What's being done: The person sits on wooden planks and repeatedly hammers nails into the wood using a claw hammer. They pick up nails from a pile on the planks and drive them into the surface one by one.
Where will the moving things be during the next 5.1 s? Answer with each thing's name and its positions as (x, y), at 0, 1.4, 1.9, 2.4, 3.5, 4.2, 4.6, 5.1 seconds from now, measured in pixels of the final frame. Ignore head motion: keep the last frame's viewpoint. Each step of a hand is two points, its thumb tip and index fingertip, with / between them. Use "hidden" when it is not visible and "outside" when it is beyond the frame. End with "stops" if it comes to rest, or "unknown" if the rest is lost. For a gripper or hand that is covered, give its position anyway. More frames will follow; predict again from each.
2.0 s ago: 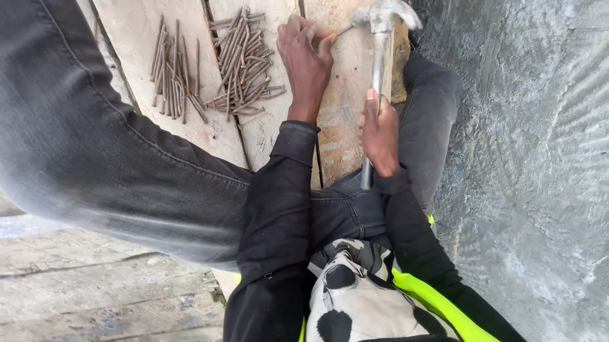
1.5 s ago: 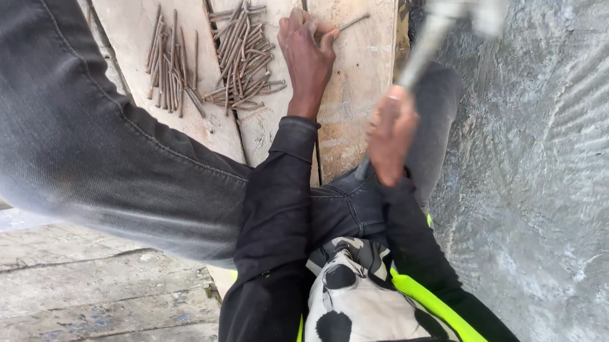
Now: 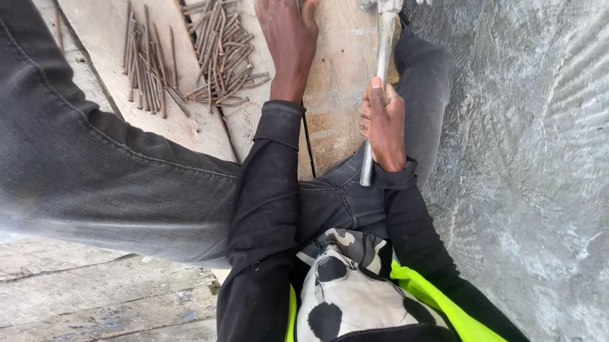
metal claw hammer: (381, 76) (453, 54) (406, 59) (357, 54) (418, 77) (403, 78) (404, 69) (377, 66)
right hand: (375, 82)/(368, 100) (443, 82)/(421, 76) (399, 71)/(389, 88) (352, 64)/(351, 86) (401, 91)/(395, 109) (393, 89)/(385, 107) (400, 83)/(383, 91) (371, 72)/(363, 81)

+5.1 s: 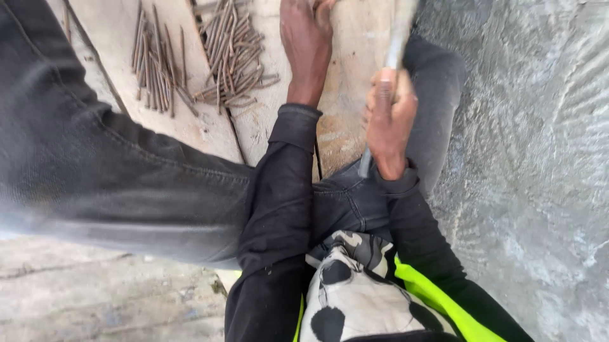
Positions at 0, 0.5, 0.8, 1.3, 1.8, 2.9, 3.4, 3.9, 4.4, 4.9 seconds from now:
metal claw hammer: (392, 65) (401, 64) (354, 73) (379, 89) (363, 98) (387, 86) (377, 53) (370, 53) (361, 55) (353, 71)
left hand: outside (315, 1)/outside outside/(309, 3) outside outside outside outside outside outside outside
right hand: (386, 71)/(376, 79) (388, 79)/(374, 89) (351, 79)/(339, 97) (380, 85)/(362, 107) (353, 99)/(343, 112) (379, 83)/(374, 103) (380, 55)/(381, 58) (377, 57)/(370, 68) (359, 61)/(355, 85) (351, 71)/(342, 94)

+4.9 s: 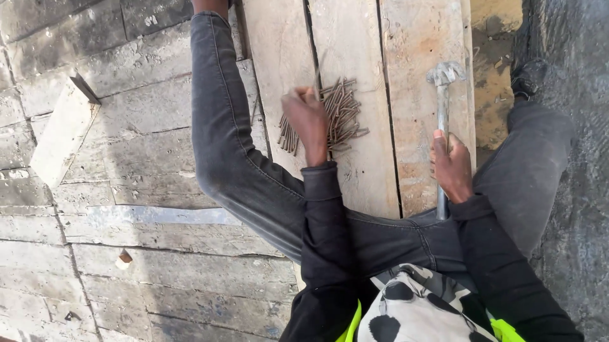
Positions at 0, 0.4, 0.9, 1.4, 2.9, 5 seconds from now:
metal claw hammer: (442, 131) (446, 128) (453, 124) (453, 121) (456, 118) (459, 117)
left hand: (314, 92)/(313, 93) (313, 103)/(305, 101) (328, 71)/(330, 69) (360, 78)/(363, 79) (412, 79)/(409, 81) unknown
right hand: (439, 131)/(433, 150) (443, 128)/(434, 147) (447, 128)/(440, 144) (446, 128)/(442, 145) (451, 126)/(445, 136) (441, 129)/(438, 136)

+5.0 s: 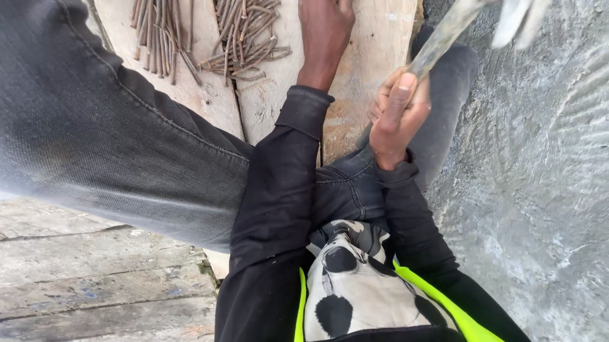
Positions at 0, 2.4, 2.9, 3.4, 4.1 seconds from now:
metal claw hammer: (423, 65) (400, 63) (439, 67) (426, 62) (405, 59)
right hand: (403, 78)/(387, 83) (391, 72)/(384, 93) (427, 75)/(405, 87) (421, 74)/(398, 90) (402, 69)/(383, 97)

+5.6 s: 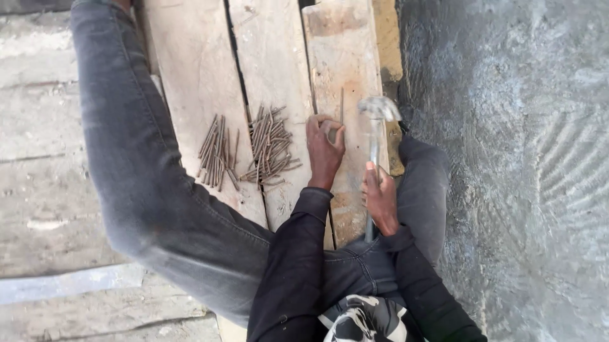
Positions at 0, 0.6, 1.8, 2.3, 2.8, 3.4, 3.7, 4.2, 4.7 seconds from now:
metal claw hammer: (374, 160) (377, 152) (367, 163) (365, 169) (368, 159) (374, 154) (373, 155) (372, 158) (365, 160)
left hand: (344, 122)/(339, 124) (341, 122)/(339, 122) (210, 144)/(200, 142) (250, 113)/(245, 114) (333, 118)/(328, 120) (332, 134)/(334, 130) (332, 141)/(329, 132) (334, 131)/(333, 130) (333, 130)/(330, 125)
right hand: (369, 160)/(363, 179) (369, 159)/(361, 175) (360, 165)/(354, 181) (360, 168)/(356, 185) (358, 166)/(358, 176) (362, 162)/(363, 176) (362, 161)/(364, 175) (361, 162)/(361, 172) (365, 168)/(357, 180)

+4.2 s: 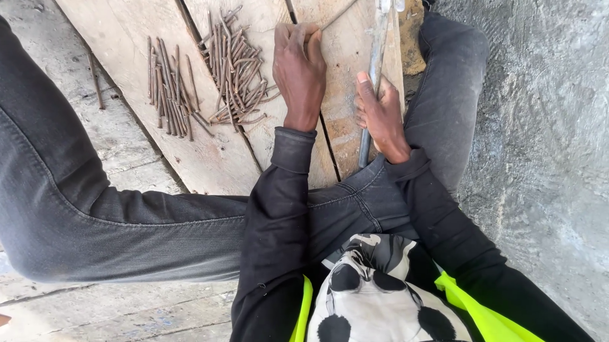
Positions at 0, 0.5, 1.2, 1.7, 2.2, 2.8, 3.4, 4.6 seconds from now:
metal claw hammer: (375, 68) (363, 75) (383, 84) (384, 88) (384, 74) (392, 66) (383, 65) (375, 69)
long rusty nail: (337, 15) (324, 25) hidden hidden (340, 10) (338, 9) outside (341, 4)
left hand: (318, 34)/(317, 32) (317, 32)/(311, 25) (323, 33)/(311, 13) (322, 35)/(308, 18) (320, 28)/(312, 24) (317, 30)/(315, 29) (321, 23)/(319, 25) (323, 29)/(323, 24)
right hand: (359, 77)/(361, 91) (363, 88)/(355, 105) (371, 101)/(359, 114) (370, 106)/(359, 119) (370, 91)/(365, 105) (385, 83)/(373, 104) (369, 83)/(363, 97) (367, 87)/(363, 108)

